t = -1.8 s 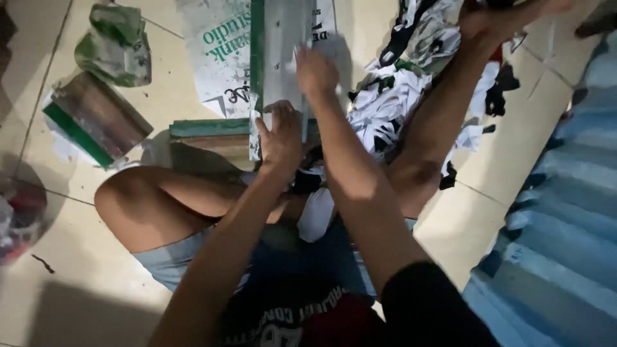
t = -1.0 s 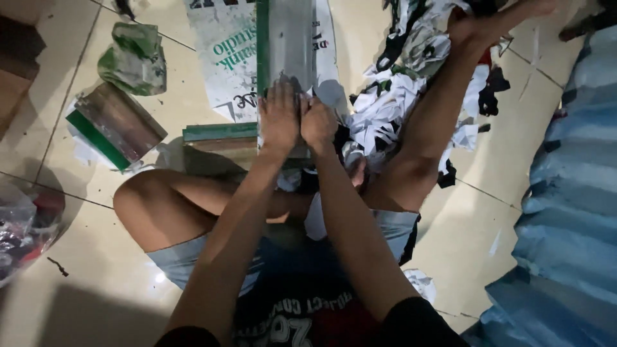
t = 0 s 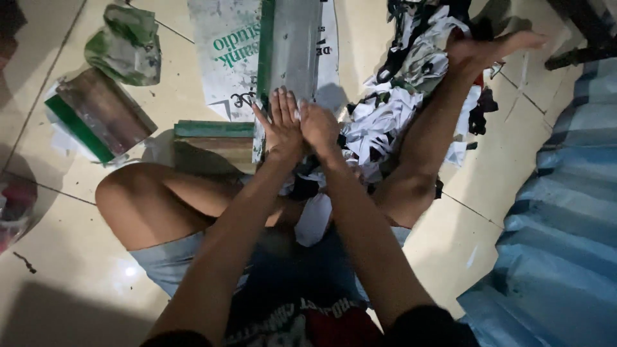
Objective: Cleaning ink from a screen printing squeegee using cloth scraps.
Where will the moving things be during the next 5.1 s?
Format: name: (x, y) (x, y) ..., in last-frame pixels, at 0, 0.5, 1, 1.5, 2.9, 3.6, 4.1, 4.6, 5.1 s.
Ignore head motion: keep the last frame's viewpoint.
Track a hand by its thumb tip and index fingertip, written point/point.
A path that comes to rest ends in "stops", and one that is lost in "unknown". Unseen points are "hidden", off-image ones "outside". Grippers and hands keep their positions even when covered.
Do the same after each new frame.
long metal squeegee with green blade: (289, 66) (290, 75) (290, 78) (293, 89) (291, 81) (297, 89) (296, 91) (297, 88) (298, 80)
small white cloth scrap: (300, 111) (299, 57) (301, 91) (331, 124) (298, 145) (303, 109) (304, 141) (299, 145) (330, 150)
left hand: (302, 132)/(293, 97) (313, 135)/(290, 100) (305, 131)/(291, 96) (279, 122)/(286, 101) (280, 126)/(294, 101) (300, 122)/(296, 99) (297, 124)/(295, 100) (298, 123)/(294, 99) (308, 148)/(304, 133)
right hand: (300, 100)/(303, 114) (306, 50)/(304, 53) (302, 81)/(302, 99) (329, 124)/(334, 141) (298, 147)/(303, 156) (306, 109)/(306, 113) (306, 144)/(302, 152) (298, 154)/(297, 161) (337, 146)/(333, 167)

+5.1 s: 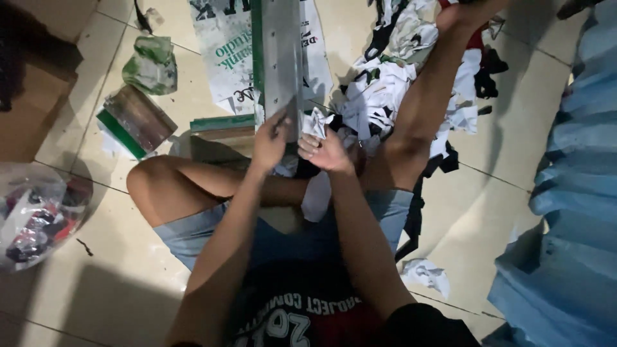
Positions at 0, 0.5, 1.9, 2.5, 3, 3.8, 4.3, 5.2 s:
small white cloth scrap: (314, 123) (299, 119) (285, 121) (281, 121) (283, 121) (283, 135) (308, 96) (294, 98)
left hand: (288, 120)/(286, 110) (292, 115)/(288, 121) (275, 114)/(276, 119) (264, 115)/(267, 119) (265, 115)/(267, 118) (276, 124)/(281, 129) (274, 109)/(276, 104) (272, 104)/(272, 105)
right hand: (319, 118)/(321, 140) (326, 103)/(296, 114) (300, 111)/(299, 111) (298, 117)/(297, 119) (305, 113)/(302, 113) (284, 133)/(284, 126) (304, 90)/(313, 84) (288, 104)/(290, 101)

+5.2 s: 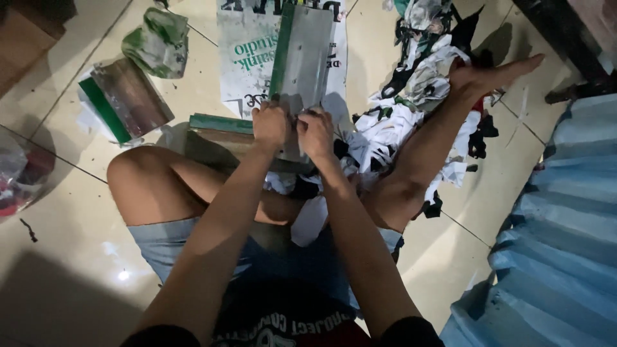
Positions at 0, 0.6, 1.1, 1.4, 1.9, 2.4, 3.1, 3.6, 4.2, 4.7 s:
long metal squeegee with green blade: (301, 81) (299, 81) (301, 84) (299, 79) (298, 83) (296, 88) (295, 88) (295, 90) (291, 95) (292, 82)
small white cloth scrap: (303, 117) (303, 83) (301, 78) (301, 115) (300, 89) (298, 138) (291, 150) (293, 129) (290, 132) (297, 123)
right hand: (296, 122)/(298, 118) (304, 87)/(299, 86) (304, 80)/(300, 77) (297, 124)/(297, 122) (301, 95)/(300, 92) (295, 141)/(297, 138) (290, 149)/(291, 148) (291, 132)/(295, 129) (289, 142)/(287, 142) (286, 123)/(292, 130)

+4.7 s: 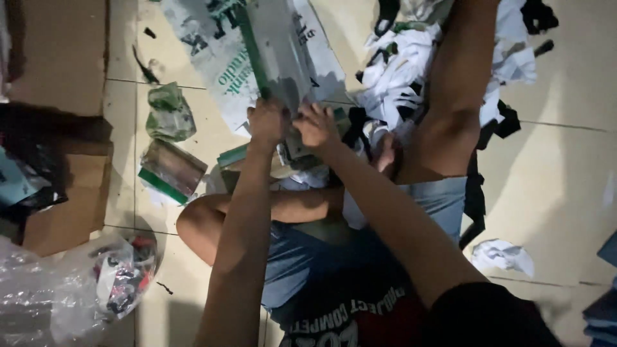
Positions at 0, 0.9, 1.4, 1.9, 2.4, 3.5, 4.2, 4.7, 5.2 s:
long metal squeegee with green blade: (281, 77) (283, 74) (288, 72) (287, 73) (285, 74) (286, 78) (273, 81) (273, 81) (274, 90)
small white cloth scrap: (299, 116) (301, 110) (302, 91) (317, 135) (317, 117) (306, 85) (315, 132) (322, 152) (313, 125)
left hand: (280, 113)/(280, 114) (286, 119)/(281, 119) (291, 121)/(288, 119) (287, 121)/(285, 118) (308, 140)/(303, 107) (292, 135)/(300, 106) (289, 134)/(293, 131) (313, 153)/(311, 146) (274, 134)/(274, 123)
right hand: (289, 121)/(297, 124) (298, 118)/(298, 119) (306, 91)/(304, 91) (318, 139)/(321, 136) (322, 116)/(321, 116) (310, 85)/(306, 86) (314, 132)/(311, 141) (323, 147)/(322, 139) (317, 131)/(311, 123)

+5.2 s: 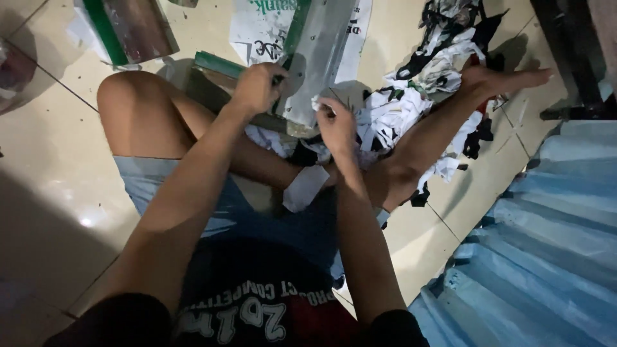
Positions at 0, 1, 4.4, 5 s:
long metal squeegee with green blade: (310, 48) (312, 61) (306, 99) (300, 76)
left hand: (282, 83)/(288, 74) (295, 73)/(303, 62) (281, 108)/(279, 99) (305, 114)/(312, 94)
right hand: (320, 111)/(318, 101) (298, 117)/(300, 122) unknown

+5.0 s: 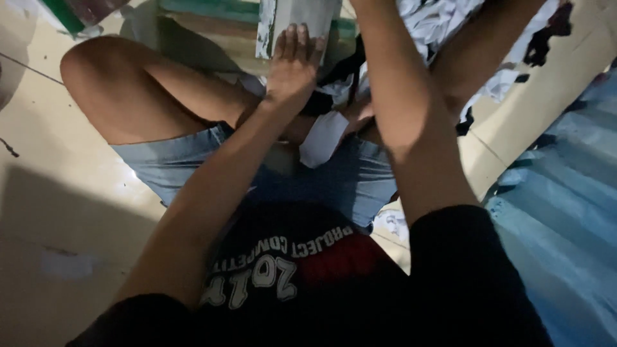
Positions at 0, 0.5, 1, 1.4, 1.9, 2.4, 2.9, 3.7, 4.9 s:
long metal squeegee with green blade: (297, 17) (308, 35) (317, 23) (315, 33) (334, 8) (329, 56) (329, 56) (312, 85) (315, 68)
small white cloth scrap: hidden (312, 41) (323, 53) (326, 59) (330, 66) (333, 72) (330, 105) (356, 74) (327, 93)
left hand: (314, 63)/(318, 35) (327, 68)/(327, 42) (298, 29)/(305, 20) (303, 21)/(301, 32) (305, 24)/(304, 10) (316, 72)/(323, 59) (329, 105)/(330, 101) (275, 78)/(267, 60) (305, 82)/(312, 65)

